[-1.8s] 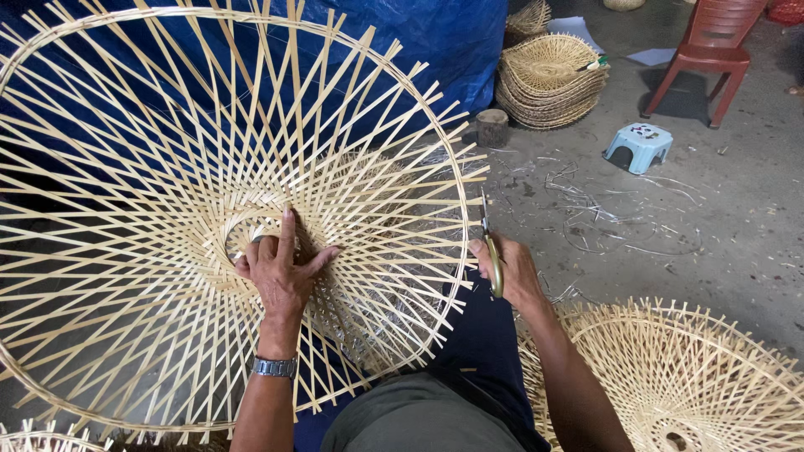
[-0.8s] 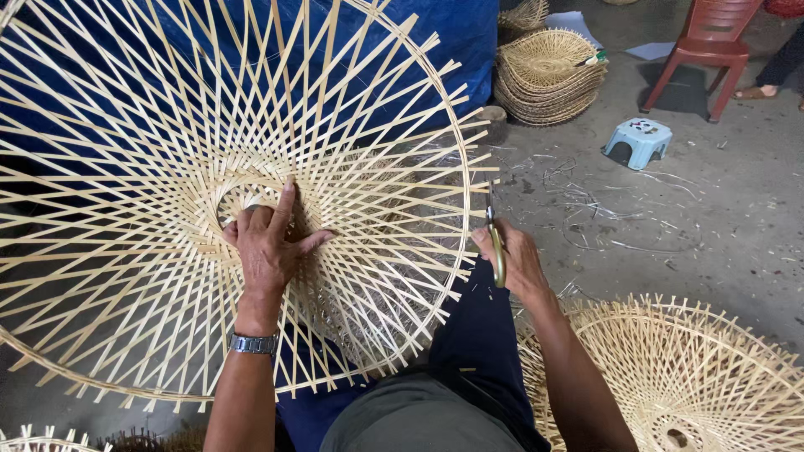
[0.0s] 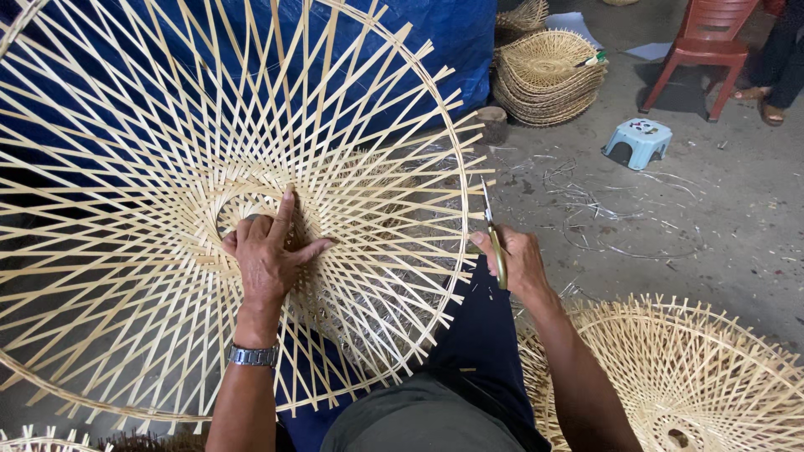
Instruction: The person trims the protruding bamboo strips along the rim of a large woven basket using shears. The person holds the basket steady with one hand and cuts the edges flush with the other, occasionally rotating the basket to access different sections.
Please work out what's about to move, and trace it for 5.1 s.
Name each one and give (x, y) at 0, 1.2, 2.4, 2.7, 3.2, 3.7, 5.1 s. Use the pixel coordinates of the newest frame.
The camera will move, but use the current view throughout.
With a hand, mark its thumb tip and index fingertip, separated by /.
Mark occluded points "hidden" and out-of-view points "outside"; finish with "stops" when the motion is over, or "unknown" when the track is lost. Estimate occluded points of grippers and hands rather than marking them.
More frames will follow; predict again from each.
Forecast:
large woven bamboo basket: (247, 218) (255, 220) (237, 191) (237, 210) (244, 223) stops
brass-handled shears: (495, 239) (497, 233) (504, 260) (484, 263) (473, 247) (474, 246) (483, 238)
left hand: (330, 249)/(292, 197) (332, 258)/(299, 203) (327, 215)/(273, 165) (321, 230)/(278, 181) (330, 243)/(287, 193) (331, 243)/(287, 193) (330, 248)/(292, 201)
right hand: (475, 234)/(488, 254) (483, 230)/(488, 241) (490, 255)/(480, 269) (469, 259)/(469, 269) (459, 238)/(463, 255) (458, 241)/(463, 259) (469, 232)/(472, 247)

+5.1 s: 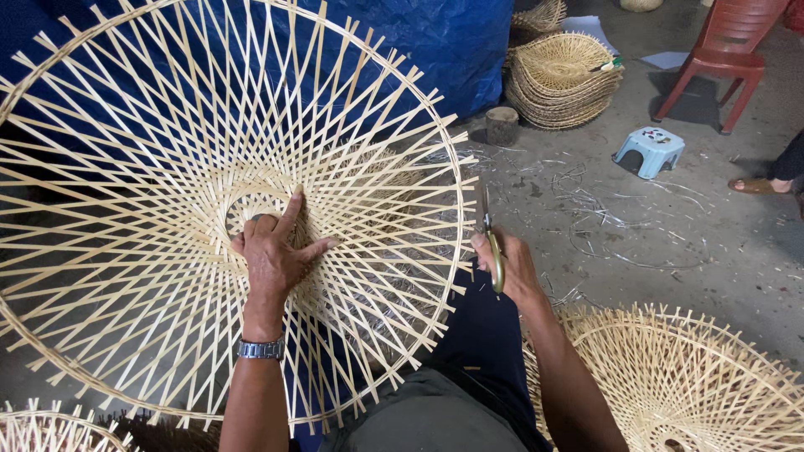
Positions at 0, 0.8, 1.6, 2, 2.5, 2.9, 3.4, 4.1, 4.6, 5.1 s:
large woven bamboo basket: (256, 220) (258, 220) (260, 223) (259, 224) (198, 212) (101, 191) (191, 208) (202, 239) (216, 229) (207, 241)
brass-handled shears: (491, 242) (491, 236) (490, 231) (486, 229) (506, 239) (477, 250) (442, 249) (396, 242) (397, 238) (409, 171)
small woven bamboo basket: hidden hidden hidden hidden (348, 191) (348, 191) (348, 191) (348, 191) (348, 188) (363, 169)
left hand: (336, 247)/(299, 198) (338, 252)/(304, 202) (336, 256)/(304, 205) (337, 258)/(305, 205) (294, 223)/(244, 181) (194, 174)/(113, 161) (256, 198)/(203, 185) (256, 231)/(208, 230) (269, 231)/(220, 222) (260, 237)/(214, 229)
right hand: (477, 236)/(479, 250) (474, 228)/(480, 241) (472, 223)/(481, 237) (468, 222)/(476, 241) (489, 232)/(485, 242) (467, 252)/(464, 262) (429, 249)/(429, 258) (386, 234)/(388, 240) (390, 232)/(394, 232) (406, 169)/(411, 169)

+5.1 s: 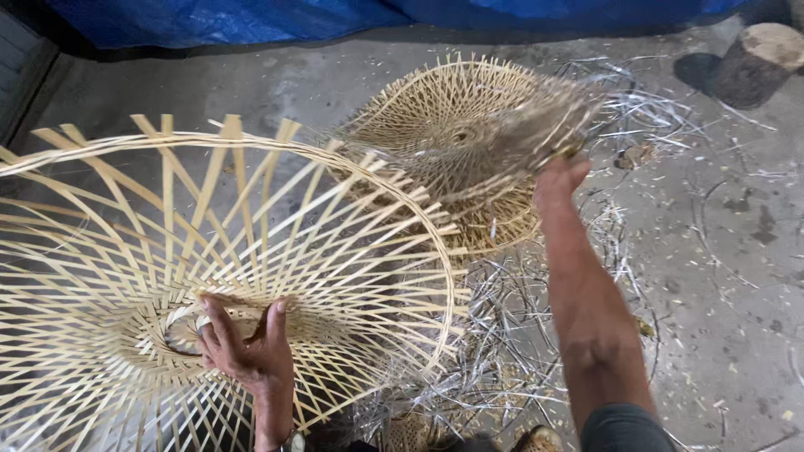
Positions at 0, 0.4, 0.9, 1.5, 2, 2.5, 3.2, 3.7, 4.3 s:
large woven bamboo basket: (191, 329) (188, 328) (254, 302) (222, 322) (175, 333) (167, 331) (170, 335) (164, 350) (145, 377)
brass-handled shears: (565, 153) outside outside (627, 438) (562, 302) (523, 254) (489, 208) (550, 224) (720, 161)
small woven bamboo basket: (484, 136) (630, 95) outside (769, 309) stops
small woven bamboo basket: hidden (431, 180) (431, 180) (431, 180) (431, 180) (431, 180) (426, 165) (455, 172) (522, 175)
left hand: (282, 302)/(208, 299) (275, 294)/(192, 301) (272, 308)/(206, 313) (262, 293)/(192, 303) (236, 297)/(153, 311) (234, 299)/(151, 305) (249, 302)/(163, 308) (223, 305)/(154, 325) (189, 333)/(125, 361)
right hand: (562, 149)/(571, 149) outside outside (601, 432)/(605, 447) (568, 299)/(545, 298) (507, 247)/(511, 245) (495, 199)/(492, 201) (536, 214)/(531, 216) (677, 162)/(672, 161)

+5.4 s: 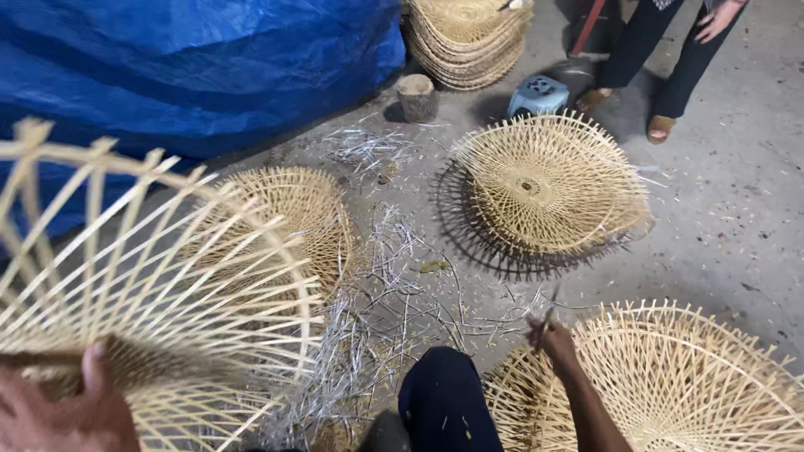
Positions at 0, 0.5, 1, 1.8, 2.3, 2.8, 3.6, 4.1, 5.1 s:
brass-handled shears: (546, 320) (470, 350) (442, 380) (412, 400) (384, 395) (401, 409) (389, 420) (391, 411) (410, 380)
right hand: (528, 314)/(527, 325) (444, 368)/(449, 345) (426, 389)/(412, 376) (399, 415)/(384, 393) (364, 420)/(359, 378) (385, 428)/(381, 402) (368, 437)/(385, 416) (374, 434)/(387, 425) (384, 399)/(394, 374)

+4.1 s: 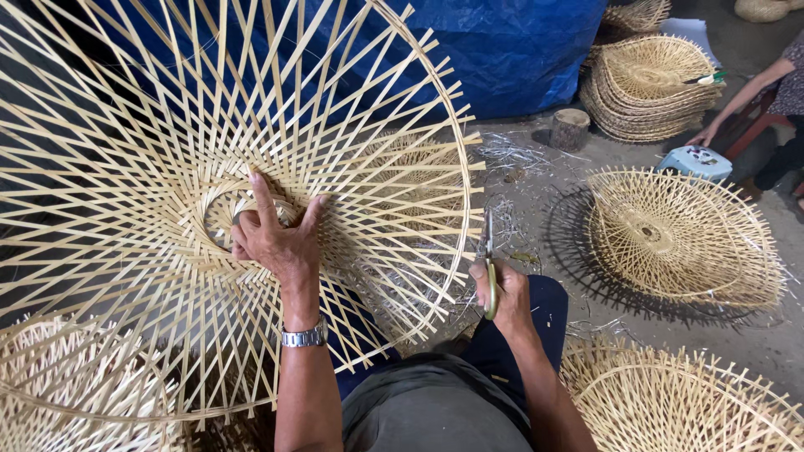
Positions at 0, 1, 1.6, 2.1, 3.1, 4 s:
large woven bamboo basket: (236, 217) (266, 196) (265, 188) (266, 189) (265, 176) (268, 177)
brass-handled shears: (490, 267) (514, 244) (523, 250) (514, 244) (513, 243) (515, 227)
left hand: (326, 201)/(257, 177) (353, 196)/(295, 159) (354, 197)/(298, 153) (357, 200)/(299, 155) (353, 197)/(301, 148) (358, 198)/(305, 143)
right hand: (478, 269)/(479, 285) (499, 239)/(498, 248) (513, 245)/(509, 256) (502, 240)/(504, 254) (502, 239)/(499, 255) (501, 222)/(501, 236)

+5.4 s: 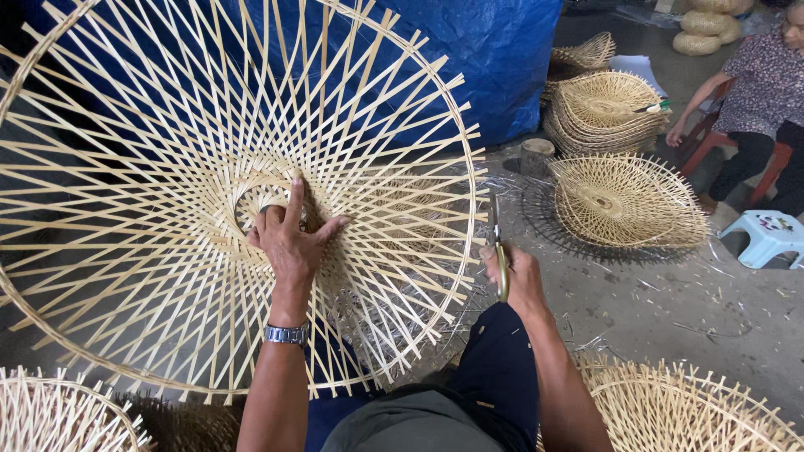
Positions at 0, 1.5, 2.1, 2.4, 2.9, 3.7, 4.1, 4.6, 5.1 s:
large woven bamboo basket: (265, 210) (261, 209) (265, 210) (269, 213) (270, 214) (274, 218) (277, 220) (279, 218) (291, 213)
brass-handled shears: (500, 250) (500, 242) (494, 257) (489, 268) (487, 274) (491, 262) (502, 268) (504, 243) (514, 233)
left hand: (347, 226)/(299, 181) (347, 230)/(303, 180) (346, 234)/(308, 183) (347, 240)/(314, 191) (349, 243)/(314, 195) (350, 247)/(318, 199) (351, 250)/(319, 203) (353, 253)/(325, 200) (358, 253)/(337, 199)
right hand: (484, 250)/(487, 264) (486, 241)/(492, 256) (480, 254)/(485, 273) (475, 265)/(480, 285) (473, 273)/(478, 291) (476, 256)/(479, 274) (489, 259)/(489, 274) (493, 238)/(495, 255) (499, 227)/(503, 238)

